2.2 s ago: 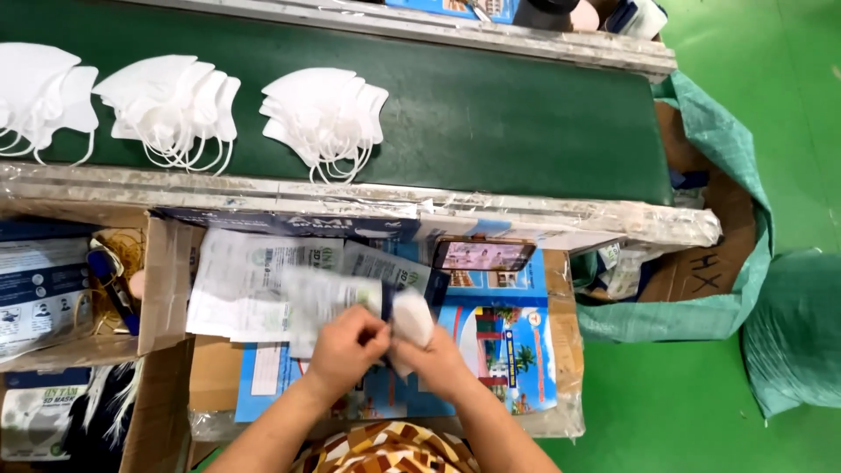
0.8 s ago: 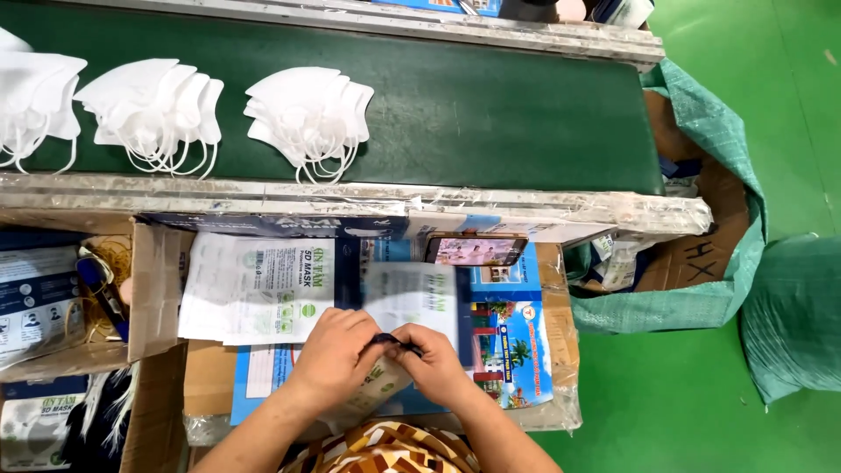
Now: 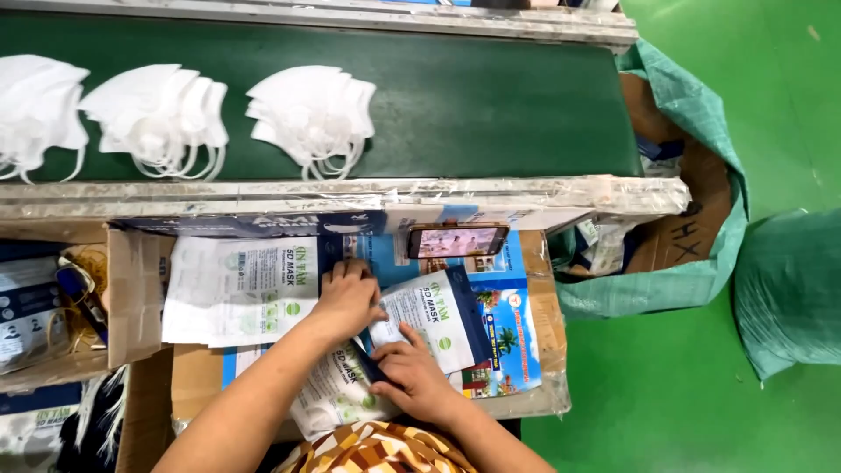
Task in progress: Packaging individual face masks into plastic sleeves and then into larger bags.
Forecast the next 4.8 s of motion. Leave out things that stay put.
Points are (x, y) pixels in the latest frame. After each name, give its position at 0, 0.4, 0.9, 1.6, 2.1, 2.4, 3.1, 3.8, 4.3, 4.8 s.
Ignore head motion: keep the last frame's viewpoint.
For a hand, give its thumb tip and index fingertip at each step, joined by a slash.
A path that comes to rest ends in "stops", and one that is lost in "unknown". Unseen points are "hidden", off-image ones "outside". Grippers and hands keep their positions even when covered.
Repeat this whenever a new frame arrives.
white and navy plastic mask sleeve: (336, 390) (336, 393) (567, 168) hidden hidden hidden hidden hidden hidden hidden
white and navy plastic mask sleeve: (431, 322) (429, 326) (266, 297) (238, 282) (238, 282) (238, 282) (238, 282) (251, 284) (251, 279) (296, 315)
stack of white face masks: (311, 113) (311, 113) (311, 113) (311, 113) (406, 98) (393, 161) (389, 321) (433, 303) (375, 358) (385, 311)
left hand: (385, 318)/(377, 297) (381, 328)/(379, 309) (227, 273)/(229, 256) (338, 257)/(333, 220) (408, 132)/(410, 104) (369, 200)/(370, 172) (373, 344)/(386, 289) (309, 297)/(306, 272) (301, 288)/(292, 291) (362, 334)/(354, 332)
right hand: (372, 391)/(386, 386) (376, 396)/(384, 390) (570, 248)/(544, 234) (437, 320)/(436, 311) (430, 317)/(430, 310) (439, 321)/(439, 303) (381, 345)/(390, 314) (431, 325)/(433, 317) (394, 359)/(385, 336) (381, 331)/(380, 319)

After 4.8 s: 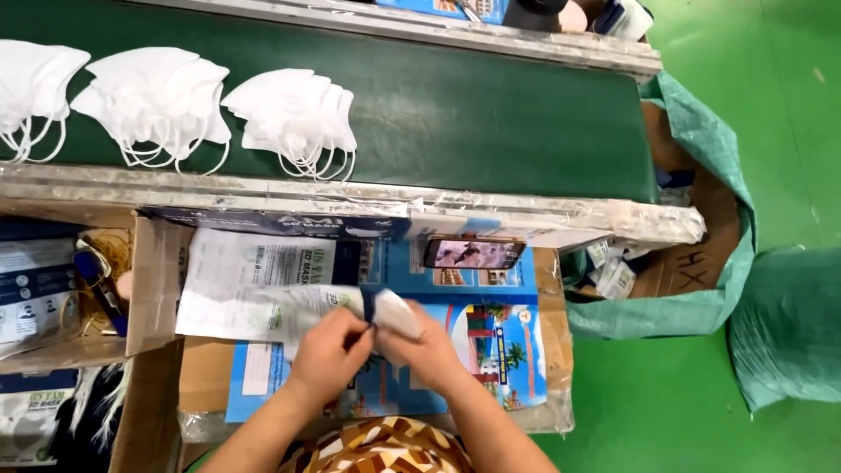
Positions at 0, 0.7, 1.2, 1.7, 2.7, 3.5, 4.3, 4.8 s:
white and navy plastic mask sleeve: (315, 315) (348, 355) (367, 385) (625, 155) hidden hidden hidden hidden
stack of white face masks: (292, 116) (292, 116) (292, 116) (397, 116) (396, 334) (409, 315) (398, 316) hidden
white and navy plastic mask sleeve: (263, 273) (263, 273) (263, 273) (263, 273) (263, 273) (260, 285) (326, 303) (350, 366)
left hand: (371, 336)/(362, 335) (366, 323)/(365, 320) (379, 346)/(377, 337) (438, 166)/(407, 104) (385, 350)/(397, 286) (340, 303)/(336, 294) (372, 325)/(366, 319) (380, 326)/(376, 324)
right hand: (388, 335)/(387, 322) (381, 371)/(379, 364) (392, 352)/(390, 351) (488, 297)/(476, 279) (383, 359)/(401, 306) (428, 332)/(427, 303) (387, 340)/(382, 332) (385, 374)/(377, 364)

